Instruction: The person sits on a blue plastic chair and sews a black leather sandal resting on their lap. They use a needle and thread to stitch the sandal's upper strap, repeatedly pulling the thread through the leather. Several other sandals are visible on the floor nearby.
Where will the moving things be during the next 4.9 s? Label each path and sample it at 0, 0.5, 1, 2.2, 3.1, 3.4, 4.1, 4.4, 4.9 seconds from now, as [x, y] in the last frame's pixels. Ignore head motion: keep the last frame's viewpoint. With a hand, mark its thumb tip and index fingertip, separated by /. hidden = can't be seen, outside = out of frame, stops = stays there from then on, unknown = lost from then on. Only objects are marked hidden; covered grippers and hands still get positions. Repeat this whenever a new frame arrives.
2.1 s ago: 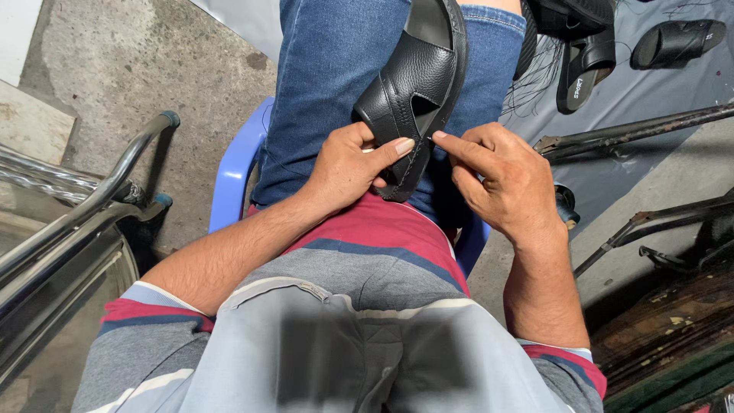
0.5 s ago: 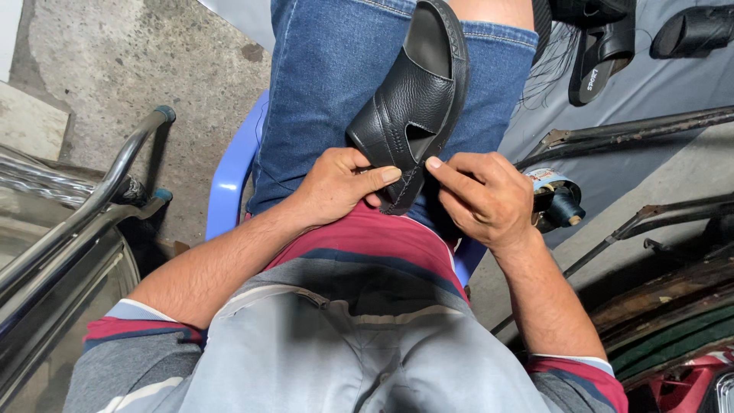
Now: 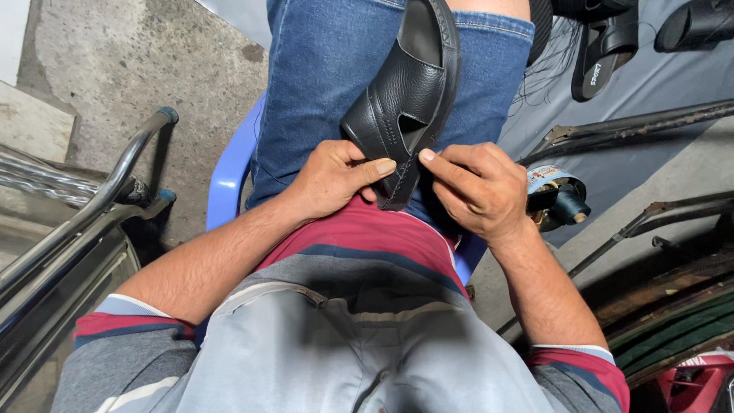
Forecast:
black leather sandal: [409, 103] [411, 106] [416, 107] [417, 110] stops
brass-handled stitching awl: hidden hidden hidden hidden hidden hidden [509, 185] [527, 176] [512, 172]
black sewing thread: hidden hidden hidden hidden [458, 183] [458, 179] [459, 173] [466, 168] [459, 168]
left hand: [390, 169]/[393, 163] [396, 169]/[397, 165] [325, 199]/[335, 193] [381, 176]/[371, 179] [432, 190]/[441, 174] [435, 190]/[443, 167] [434, 185]/[450, 168] [436, 176]/[446, 169] [437, 175]/[448, 163]
right hand: [437, 166]/[425, 161] [435, 164]/[423, 164] [444, 168]/[435, 163] [437, 172]/[430, 164] [508, 207]/[477, 177] [500, 207]/[477, 180] [474, 173]/[474, 168] [500, 160]/[500, 155] [479, 162]/[481, 155]

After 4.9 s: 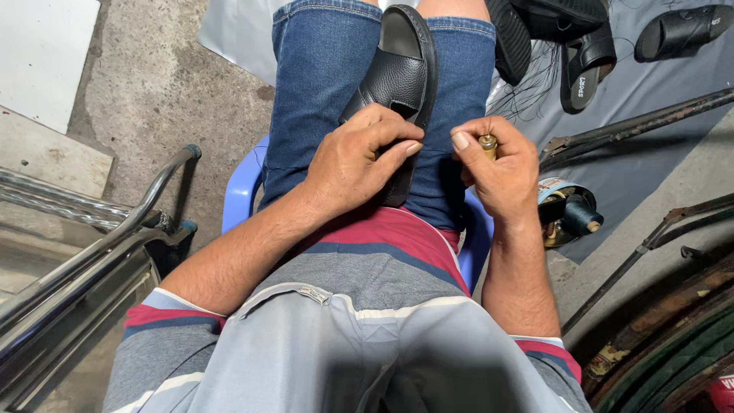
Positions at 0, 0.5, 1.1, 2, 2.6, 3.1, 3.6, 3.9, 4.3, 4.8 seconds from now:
brass-handled stitching awl: [487, 142] [472, 148] [455, 173] hidden [464, 141] [461, 144] [465, 148] [470, 151] [468, 146] [465, 146]
black sewing thread: [437, 140] [432, 147] [418, 164] hidden [422, 137] [417, 139] [421, 142] [424, 148] [421, 143] [420, 142]
left hand: [415, 143]/[424, 132] [420, 145]/[430, 136] [406, 155]/[413, 148] [374, 175]/[381, 162] [300, 175]/[325, 174] [329, 182]/[333, 166] [328, 155]/[321, 125] [356, 191]/[362, 187] [327, 147]/[343, 143] [357, 150]/[367, 156]
right hand: [456, 136]/[459, 131] [441, 144]/[446, 147] [432, 165]/[431, 171] unknown

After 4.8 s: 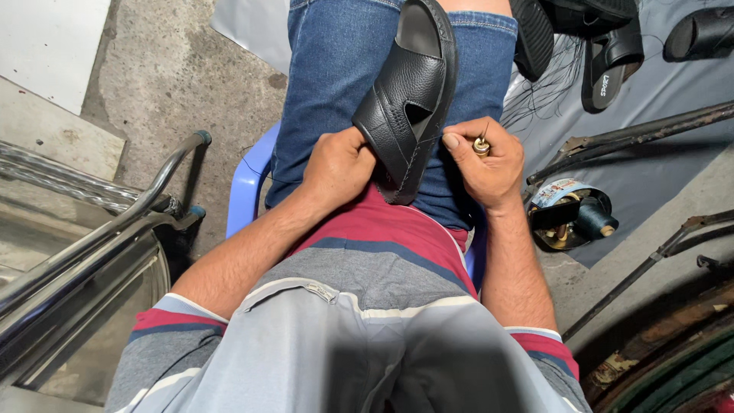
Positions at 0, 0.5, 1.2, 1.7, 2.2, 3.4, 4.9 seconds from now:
black leather sandal: [411, 101] [410, 100] [409, 108] [413, 103] [408, 109] [388, 144] [417, 120]
brass-handled stitching awl: [481, 145] [478, 145] [436, 156] [450, 139] [481, 143] [431, 116] [458, 95]
black sewing thread: [434, 138] [431, 137] [346, 132] [244, 95] [438, 137] hidden hidden
left hand: [368, 144]/[378, 150] [360, 142]/[375, 147] [351, 144]/[358, 143] [201, 68]/[205, 83] [379, 173]/[383, 146] [394, 205]/[389, 165] [414, 179]/[413, 145]
right hand: [446, 131]/[449, 128] [444, 131]/[445, 128] [422, 160]/[411, 132] [424, 155]/[422, 150] [447, 157]/[447, 151] [398, 120]/[408, 58] [430, 96]/[440, 46]

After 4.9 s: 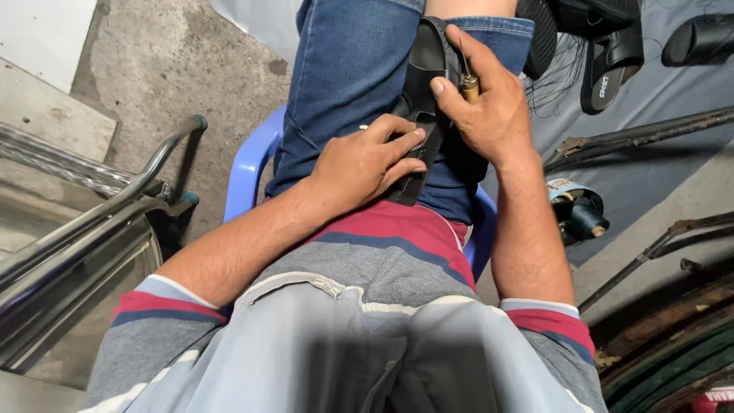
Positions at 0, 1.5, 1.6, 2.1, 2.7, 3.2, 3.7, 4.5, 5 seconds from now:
brass-handled stitching awl: [469, 85] hidden hidden hidden hidden hidden [423, 129] stops
left hand: [421, 169]/[421, 135] [423, 151]/[425, 138] [425, 151]/[427, 140] [421, 147]/[423, 138] [424, 147]/[425, 139] [421, 151]/[423, 140] [393, 148]/[391, 144] [409, 139]/[399, 138] [402, 149]/[395, 145]
right hand: [441, 86]/[453, 34] [460, 156]/[443, 139] [460, 156]/[444, 139] [457, 146]/[441, 131] [453, 139]/[439, 130] [446, 143]/[434, 134] [443, 146]/[431, 135] stops

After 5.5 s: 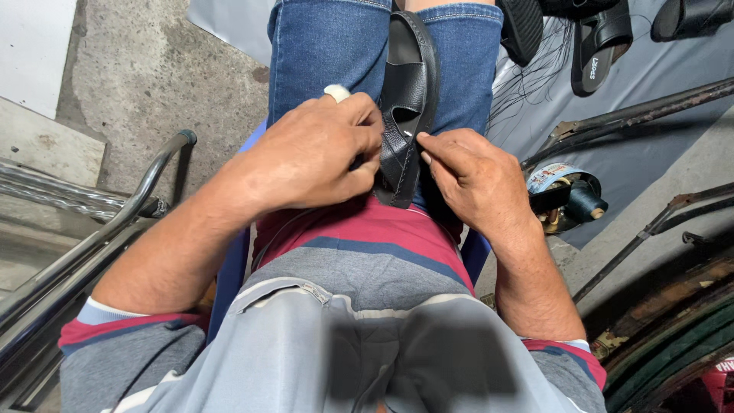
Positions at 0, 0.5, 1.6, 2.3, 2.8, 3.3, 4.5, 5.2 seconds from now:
brass-handled stitching awl: [409, 134] [408, 134] [409, 133] [408, 136] hidden hidden [476, 147] [470, 147]
black sewing thread: hidden hidden [381, 120] [370, 122] hidden hidden [432, 147] [409, 139]
left hand: [374, 166]/[364, 162] [398, 164]/[393, 159] [384, 131]/[374, 127] [362, 165]/[364, 150] [418, 162]/[431, 158] [391, 135]/[399, 116] [366, 165]/[375, 136] [375, 141]/[376, 133]
right hand: [429, 152]/[416, 142] [427, 155]/[417, 140] [425, 154]/[416, 141] [424, 155]/[415, 141] [423, 156]/[418, 141] [423, 155]/[417, 137] [441, 143]/[445, 147] [558, 100]/[569, 108]

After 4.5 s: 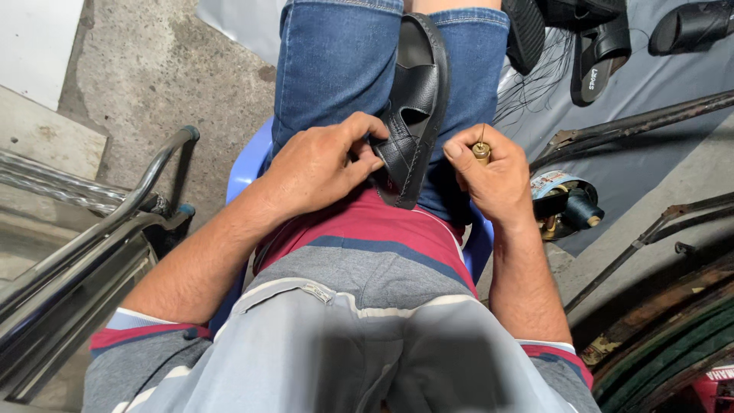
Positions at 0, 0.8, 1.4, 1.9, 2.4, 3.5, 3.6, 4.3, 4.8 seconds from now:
brass-handled stitching awl: [481, 149] [475, 149] [470, 149] [475, 152] [482, 170] [424, 134] [424, 134] hidden hidden
black sewing thread: [436, 149] [415, 140] [423, 141] [425, 141] [432, 165] [297, 113] stops
left hand: [374, 163]/[383, 135] [385, 139]/[386, 131] [364, 177]/[373, 191] [405, 147]/[407, 122] [406, 164]/[424, 125] [412, 152]/[407, 140] [413, 152]/[409, 143] [418, 149]/[426, 144] [415, 151]/[423, 144]
right hand: [447, 144]/[450, 148] [562, 106]/[572, 113] [443, 138]/[445, 136] [441, 142]/[439, 135] [445, 165]/[445, 168] [459, 150]/[431, 129] [459, 151]/[430, 129] [452, 158]/[436, 133] [450, 150]/[436, 138]

